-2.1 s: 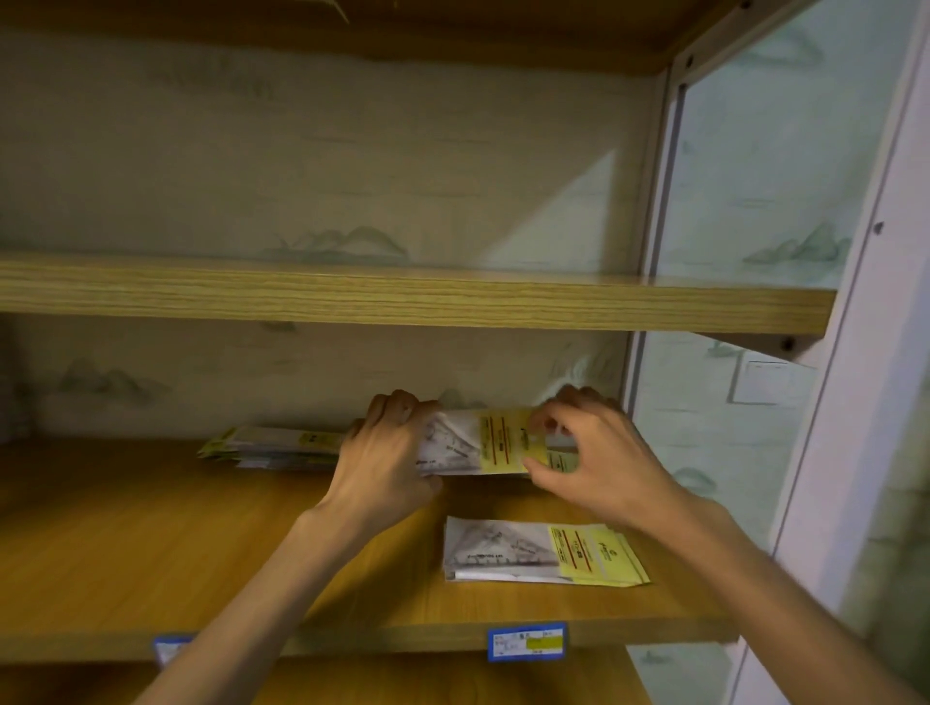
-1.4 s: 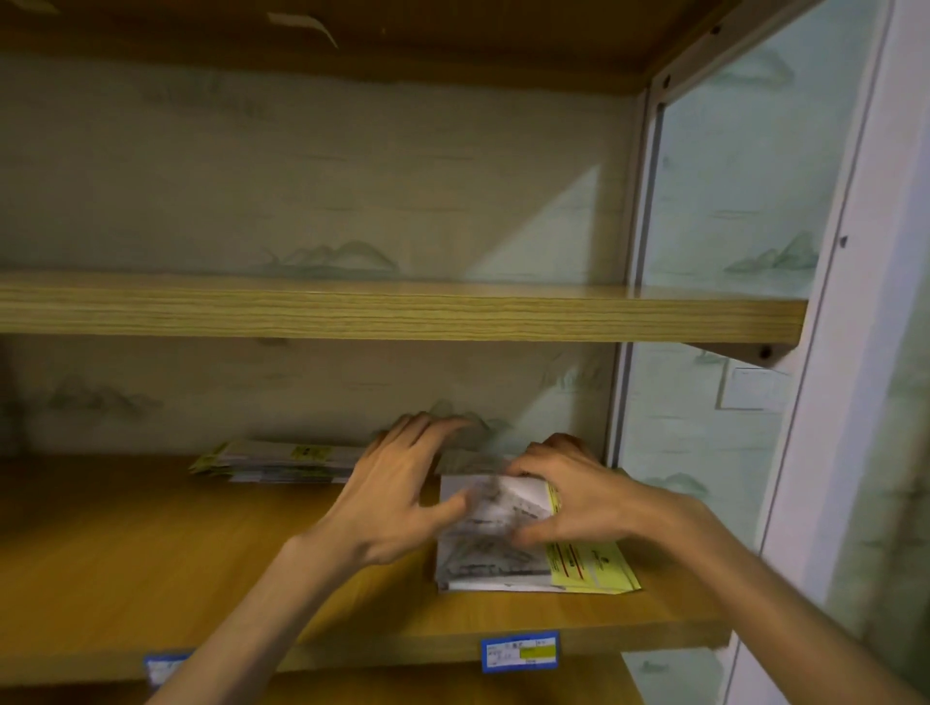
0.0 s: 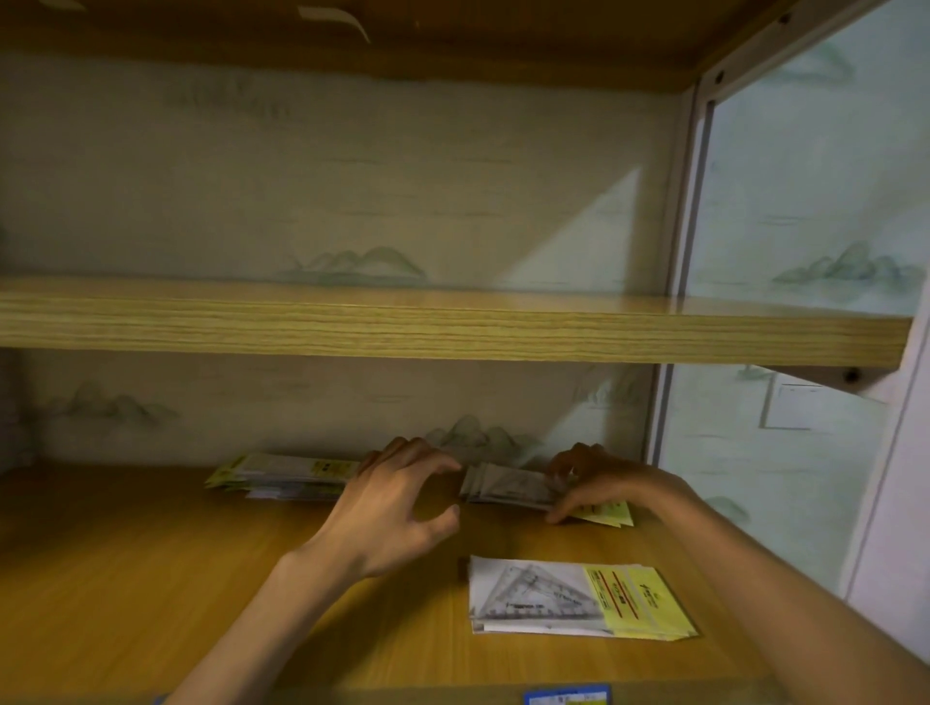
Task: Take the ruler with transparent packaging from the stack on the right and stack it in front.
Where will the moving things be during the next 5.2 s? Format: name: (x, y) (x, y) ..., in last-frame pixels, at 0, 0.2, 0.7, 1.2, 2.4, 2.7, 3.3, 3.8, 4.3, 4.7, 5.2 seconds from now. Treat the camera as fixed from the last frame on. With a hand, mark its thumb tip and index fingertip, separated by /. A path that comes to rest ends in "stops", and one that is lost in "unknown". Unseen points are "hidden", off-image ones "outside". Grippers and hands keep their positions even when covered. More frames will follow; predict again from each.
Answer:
clear set-square pack with yellow header: (541, 490) (543, 488) (543, 467) (534, 494) (453, 490) (429, 451) (445, 431) (463, 456) (536, 503) (560, 518) (575, 577)
clear set-square pack with yellow header: hidden hidden hidden hidden (552, 492) (546, 490) (568, 545) (575, 588) (580, 604) (580, 604) hidden
left hand: (461, 506)/(462, 459) (461, 505)/(460, 460) (470, 511)/(465, 428) (484, 538)/(497, 455) (422, 538)/(427, 456) (410, 508)/(401, 426) (424, 478)/(410, 403) (449, 502)/(431, 424) (516, 545)/(504, 457) (520, 577)/(503, 455) (489, 543)/(479, 458)
right hand: (546, 514)/(544, 470) (542, 511)/(540, 464) (535, 503)/(530, 442) (515, 530)/(511, 453) (549, 520)/(536, 471) (557, 524)/(538, 463) (573, 577)/(548, 509) (573, 620)/(547, 551) (522, 554)/(513, 464) (539, 571)/(528, 473) (552, 612)/(539, 537)

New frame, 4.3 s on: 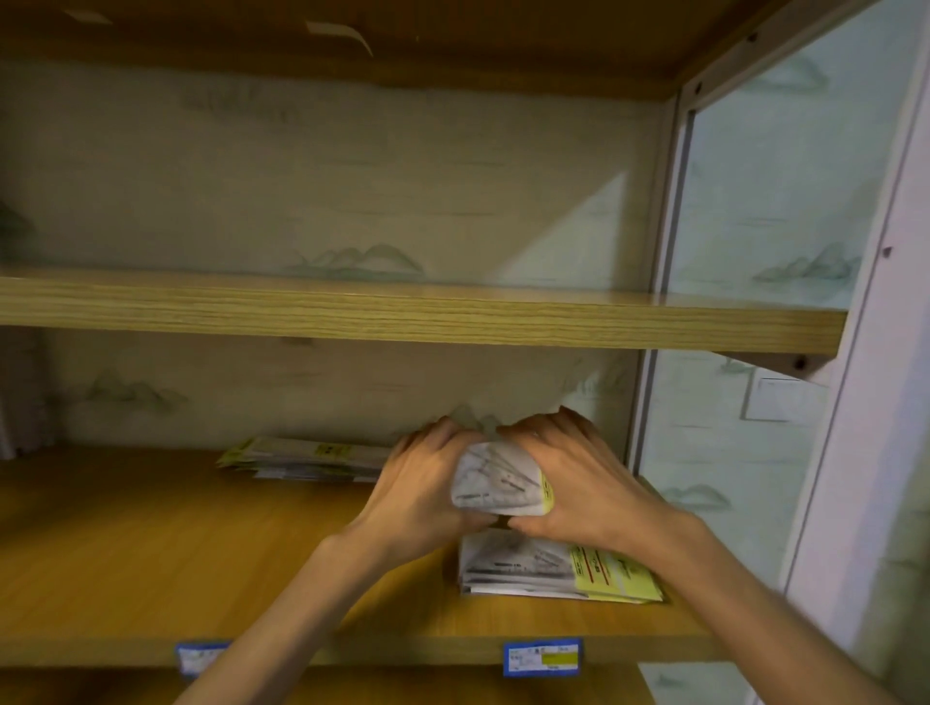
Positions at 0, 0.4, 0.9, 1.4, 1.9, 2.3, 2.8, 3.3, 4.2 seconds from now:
clear set-square pack with yellow header: (520, 480) (541, 493) (555, 547) (557, 558) stops
clear set-square pack with yellow header: (524, 470) (524, 470) (524, 470) (524, 470) (519, 469) (522, 464) (519, 470) (500, 478) (458, 492)
left hand: (500, 516)/(492, 438) (502, 542)/(490, 435) (476, 512)/(469, 438) (474, 475)/(472, 425) (462, 474)/(464, 423) (459, 474)/(455, 417) (487, 519)/(483, 417) (474, 518)/(476, 443) (425, 528)/(437, 452)
right hand: (506, 524)/(500, 444) (521, 538)/(514, 453) (532, 575)/(524, 512) (515, 477)/(523, 445) (521, 493)/(518, 453) (514, 491)/(516, 449) (512, 504)/(512, 442) (498, 476)/(502, 432) (523, 487)/(521, 470)

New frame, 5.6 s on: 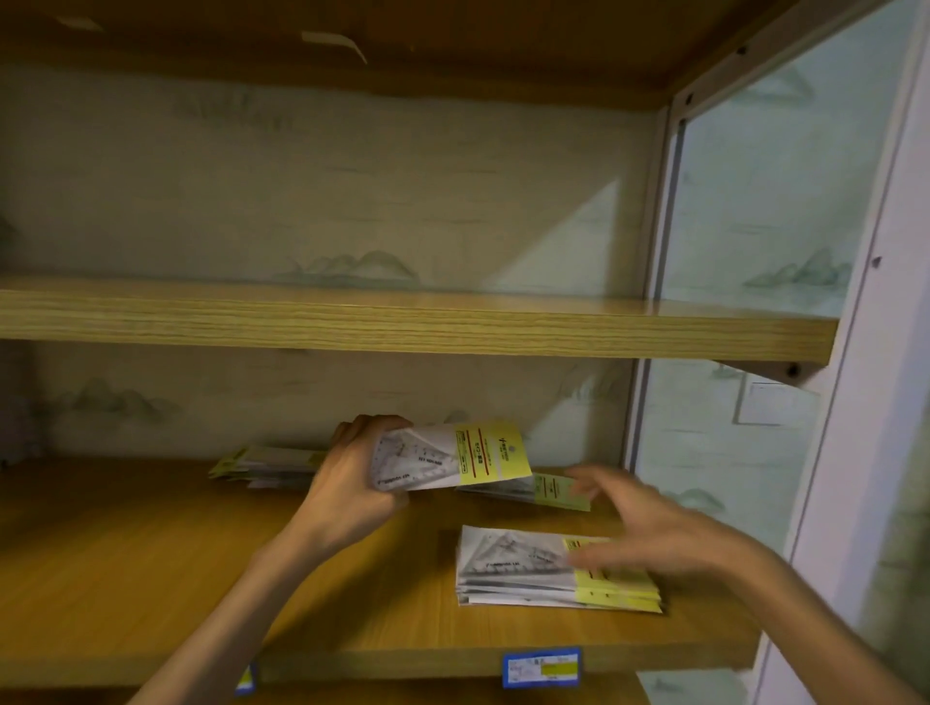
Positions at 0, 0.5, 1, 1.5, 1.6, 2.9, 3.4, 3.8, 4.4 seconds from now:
clear set-square pack with yellow header: (446, 455) (511, 482) (532, 499) (557, 549) (556, 552) stops
clear set-square pack with yellow header: (526, 488) (526, 488) (526, 488) (526, 488) (526, 488) (520, 483) (499, 452) (496, 478) (475, 476)
left hand: (403, 491)/(408, 421) (476, 516)/(476, 441) (505, 541)/(495, 445) (461, 489)/(462, 426) (461, 492)/(463, 427) (438, 493)/(442, 436) (449, 501)/(441, 426) (461, 527)/(462, 451) (436, 502)/(439, 443)
right hand: (561, 559)/(556, 472) (494, 521)/(498, 420) (503, 529)/(499, 460) (527, 571)/(519, 516) (527, 575)/(519, 520) (521, 502)/(521, 466) (514, 477)/(505, 433) (507, 512)/(493, 445) (529, 399)/(522, 400)

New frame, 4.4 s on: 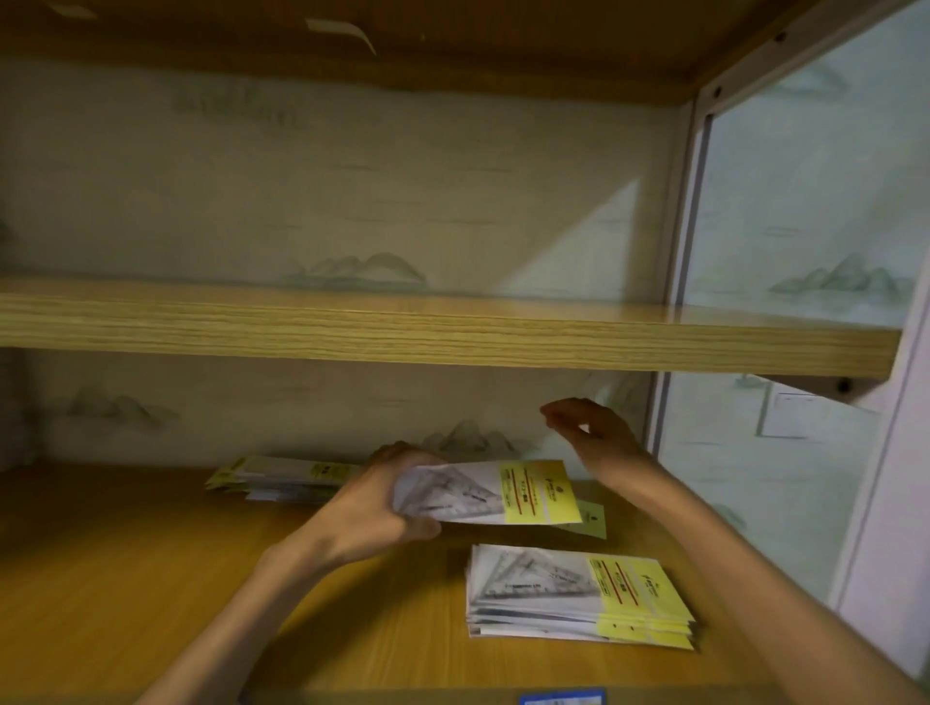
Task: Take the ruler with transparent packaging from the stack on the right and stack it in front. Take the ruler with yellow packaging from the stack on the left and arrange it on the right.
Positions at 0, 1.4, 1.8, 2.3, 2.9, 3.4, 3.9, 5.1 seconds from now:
clear set-square pack with yellow header: (487, 493) (461, 441) (459, 438) (460, 453) (508, 472) (550, 520) (583, 555) (576, 565)
clear set-square pack with yellow header: (578, 525) (541, 484) (572, 516) (582, 561) (583, 592) (583, 592) hidden hidden
left hand: (445, 521)/(448, 456) (427, 482)/(422, 417) (423, 486)/(414, 423) (422, 507)/(412, 438) (462, 519)/(453, 446) (537, 570)/(519, 486) (495, 539)/(491, 448) (116, 522)/(153, 440)
right hand: (544, 410)/(537, 410) (538, 516)/(534, 464) (564, 557)/(548, 476) (574, 594)/(555, 535) (555, 540)/(562, 425) (526, 564)/(517, 494) (554, 587)/(544, 536) (213, 531)/(240, 466)

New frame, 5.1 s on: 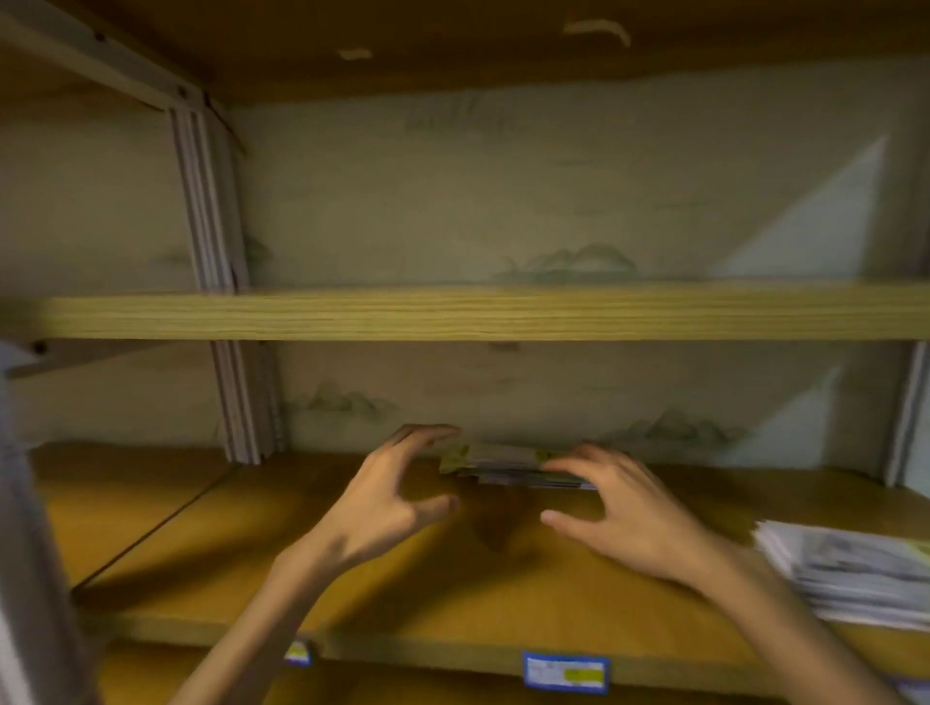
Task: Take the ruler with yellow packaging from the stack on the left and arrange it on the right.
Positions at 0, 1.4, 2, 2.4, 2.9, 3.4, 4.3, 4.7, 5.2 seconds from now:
straight ruler in yellow packaging: (533, 458) (537, 457) (538, 459) (538, 457) (499, 451) (466, 473) (401, 456) (399, 456) (365, 458)
straight ruler in white packaging: hidden hidden hidden hidden hidden hidden (549, 461) (541, 447) (532, 475)
left hand: (460, 497)/(459, 426) (421, 487)/(433, 445) (424, 496)/(436, 452) (424, 497)/(436, 450) (442, 479)/(438, 409) (451, 492)/(460, 448) (397, 469)/(397, 438) (399, 467)/(398, 434) (367, 474)/(367, 436)
right hand: (539, 507)/(534, 449) (547, 473)/(549, 446) (548, 478)/(552, 452) (546, 477)/(551, 450) (507, 472)/(509, 446) (475, 496)/(501, 460) (549, 470)/(553, 450) (551, 457)/(553, 442) (544, 488)/(542, 461)

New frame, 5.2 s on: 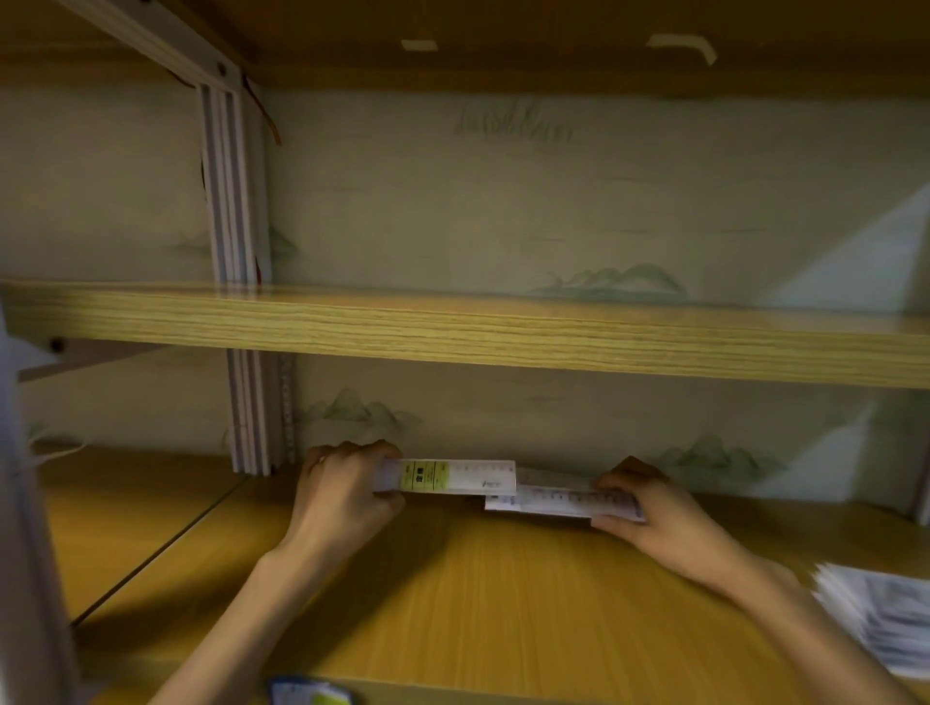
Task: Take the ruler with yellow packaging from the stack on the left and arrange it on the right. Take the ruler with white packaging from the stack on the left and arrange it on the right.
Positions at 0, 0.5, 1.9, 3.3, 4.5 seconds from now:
straight ruler in yellow packaging: (395, 475) (383, 493) (310, 565) (308, 586) (308, 586)
straight ruler in white packaging: (577, 501) (613, 609) (622, 615) stops
straight ruler in white packaging: hidden (590, 489) (590, 489) (578, 482) (503, 477)
left hand: (401, 494)/(399, 452) (389, 514)/(388, 472) (325, 559)/(340, 482) (435, 497)/(443, 455) (468, 517)/(455, 439)
right hand: (589, 516)/(585, 486) (634, 627)/(621, 592) (362, 577)/(368, 538) (593, 491)/(589, 475) (513, 491)/(524, 450)

